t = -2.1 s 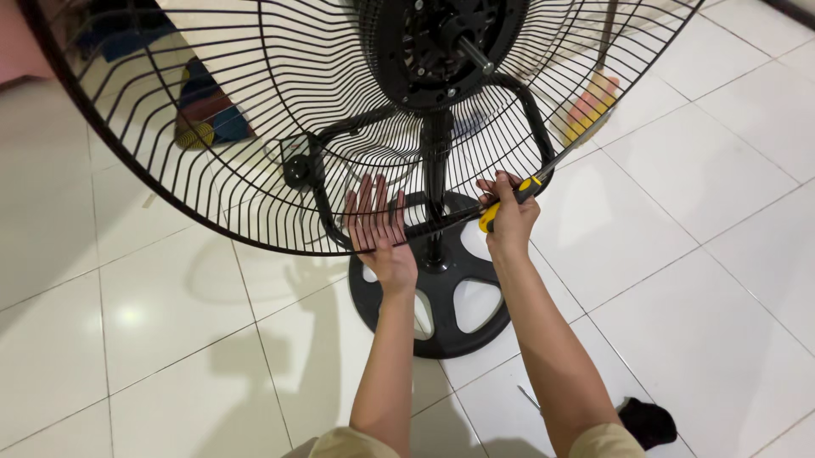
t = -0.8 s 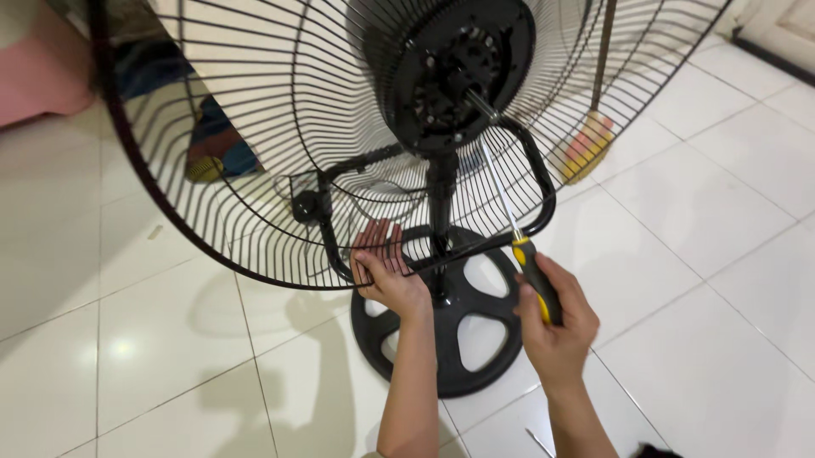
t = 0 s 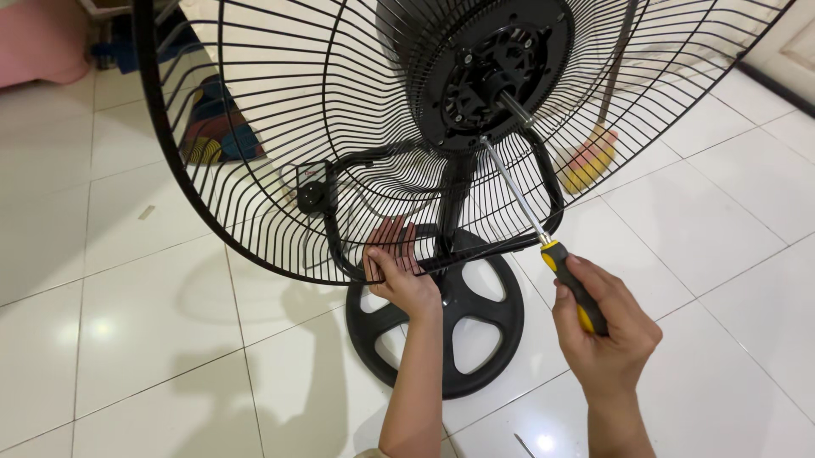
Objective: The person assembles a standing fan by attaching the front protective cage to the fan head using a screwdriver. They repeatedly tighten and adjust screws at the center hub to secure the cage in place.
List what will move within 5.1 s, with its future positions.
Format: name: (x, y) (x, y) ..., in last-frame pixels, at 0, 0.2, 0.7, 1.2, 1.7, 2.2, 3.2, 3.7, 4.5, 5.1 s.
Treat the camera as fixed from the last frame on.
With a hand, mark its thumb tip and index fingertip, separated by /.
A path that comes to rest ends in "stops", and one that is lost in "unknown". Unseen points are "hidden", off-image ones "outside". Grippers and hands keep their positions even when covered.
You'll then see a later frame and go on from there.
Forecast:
yellow and black screwdriver: (551, 252) (552, 251) (563, 233) (568, 217) (575, 216) (566, 222) (570, 235) (565, 243) (547, 248) (562, 254)
right hand: (566, 281)/(574, 258) (566, 281)/(574, 258) (591, 268)/(590, 241) (596, 249)/(585, 222) (601, 248)/(592, 219) (588, 298)/(604, 243) (587, 267)/(586, 235) (578, 279)/(579, 243) (557, 280)/(563, 247) (571, 288)/(577, 256)

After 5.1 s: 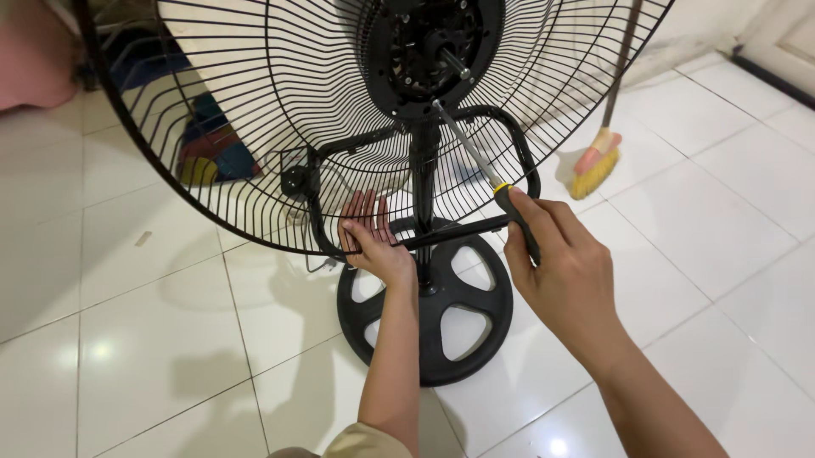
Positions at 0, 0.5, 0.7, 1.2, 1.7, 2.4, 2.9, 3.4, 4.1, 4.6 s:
yellow and black screwdriver: (502, 192) (527, 206) (530, 209) (529, 208) (520, 201) (506, 207) (509, 207) (513, 209) (518, 203) (520, 209)
black fan head with wire cage: (418, 61) (413, 56) (414, 58) (425, 54) (436, 55) (438, 62) (441, 64) (446, 66) (446, 67) (450, 73)
left hand: (343, 221)/(354, 202) (340, 230)/(348, 212) (344, 233)/(352, 216) (349, 228)/(357, 212) (358, 221)/(363, 205) (356, 216)/(362, 201) (361, 215)/(367, 202) (364, 215)/(370, 198) (400, 216)/(392, 201) (388, 219)/(397, 211)
right hand: (513, 225)/(514, 192) (540, 240)/(541, 208) (540, 243)/(543, 209) (541, 246)/(543, 214) (532, 238)/(535, 203) (515, 242)/(518, 211) (518, 240)/(522, 212) (521, 243)/(526, 209) (534, 262)/(541, 215) (535, 247)/(547, 215)

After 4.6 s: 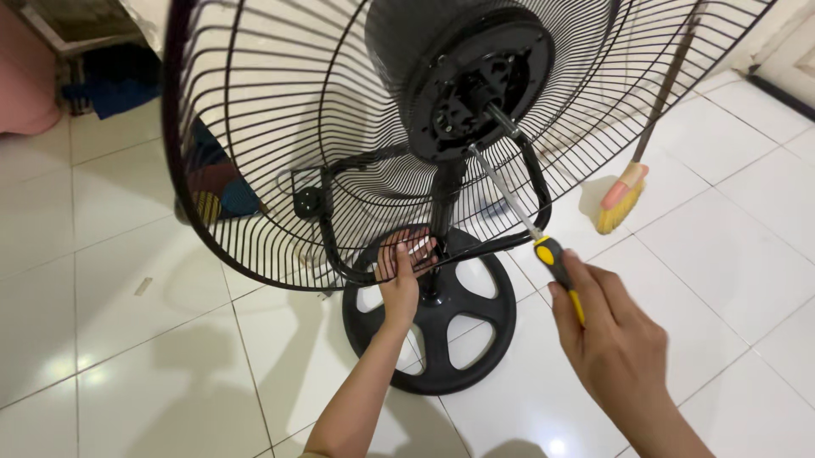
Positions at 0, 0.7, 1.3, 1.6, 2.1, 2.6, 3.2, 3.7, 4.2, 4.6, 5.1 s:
yellow and black screwdriver: (542, 244) (555, 221) (551, 217) (552, 218) (552, 222) (546, 231) (558, 225) (553, 230) (559, 228) (556, 232) (563, 224)
right hand: (559, 284)/(571, 252) (573, 268)/(578, 239) (573, 253)/(572, 226) (572, 255)/(573, 224) (573, 258)/(575, 228) (558, 283)/(566, 243) (580, 253)/(580, 225) (577, 263)/(574, 224) (578, 277)/(586, 229) (570, 264)/(565, 221) (581, 273)/(584, 232)

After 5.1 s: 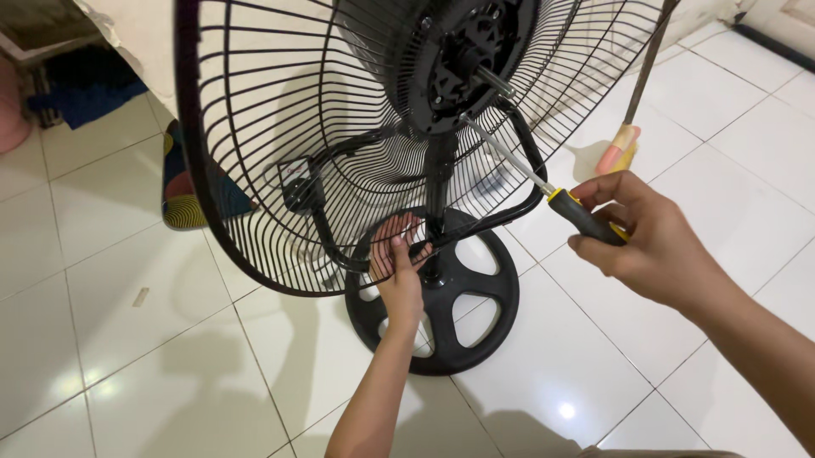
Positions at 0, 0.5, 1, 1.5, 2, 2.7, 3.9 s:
yellow and black screwdriver: (556, 196) (564, 181) (555, 191) (553, 198) (551, 185) (551, 197) (546, 203)
right hand: (578, 244)/(578, 202) (585, 218)/(578, 174) (580, 210)/(564, 180) (566, 233)/(568, 190) (576, 220)/(561, 177) (576, 250)/(572, 194) (574, 251)/(559, 195)

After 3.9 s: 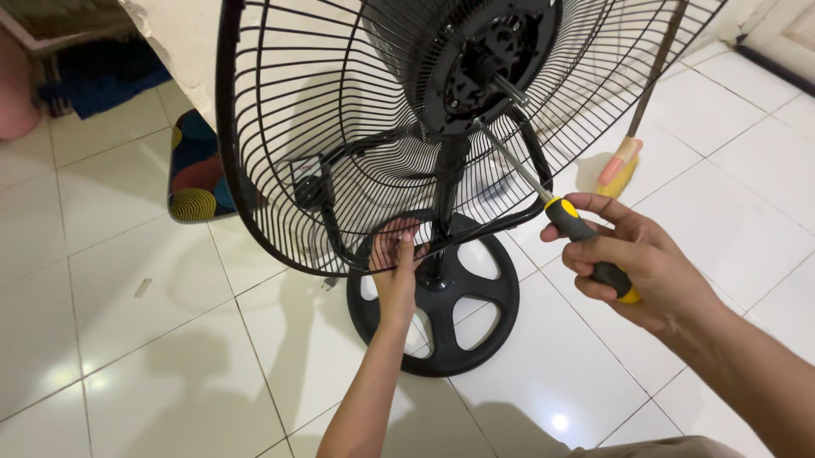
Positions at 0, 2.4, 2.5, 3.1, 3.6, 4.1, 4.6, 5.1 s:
yellow and black screwdriver: (554, 205) (520, 225) (517, 227) (529, 222) (516, 217) (523, 217) (531, 198) (521, 223)
black fan head with wire cage: (471, 71) (443, 73) (444, 72) (449, 72) (446, 46) (444, 61) (446, 49) (449, 66)
left hand: (407, 235)/(406, 224) outside outside outside outside outside outside outside
right hand: (580, 253)/(567, 198) (524, 264)/(533, 239) (515, 266)/(525, 241) (555, 260)/(549, 246) (522, 276)/(533, 236) (550, 268)/(548, 227) (560, 252)/(547, 206) (536, 278)/(546, 238)

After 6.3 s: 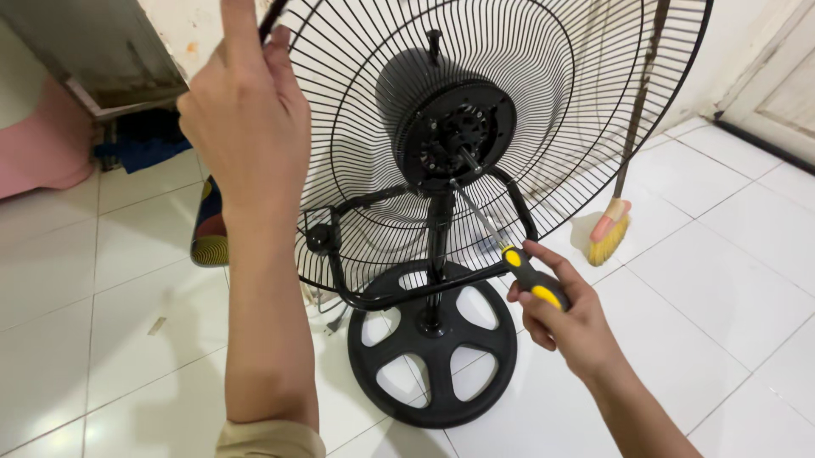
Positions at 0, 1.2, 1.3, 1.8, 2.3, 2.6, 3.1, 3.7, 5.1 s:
yellow and black screwdriver: (509, 253) (511, 248) (508, 247) (508, 238) (504, 244) (508, 242) (513, 234) (506, 231) (506, 230)
black fan head with wire cage: (453, 135) (453, 136) (453, 136) (446, 136) (447, 140) (445, 141) (438, 140) (427, 139) (430, 141)
left hand: (271, 41)/outside (277, 298)/(266, 264) (352, 282)/(337, 255) (409, 264)/(408, 248) (412, 268)/(417, 257) stops
right hand: (528, 298)/(526, 250) (521, 292)/(523, 245) (521, 292)/(522, 244) (525, 283)/(526, 246) (513, 279)/(526, 256) (524, 264)/(523, 242) (522, 268)/(527, 231) (530, 274)/(531, 235) (522, 275)/(531, 237)

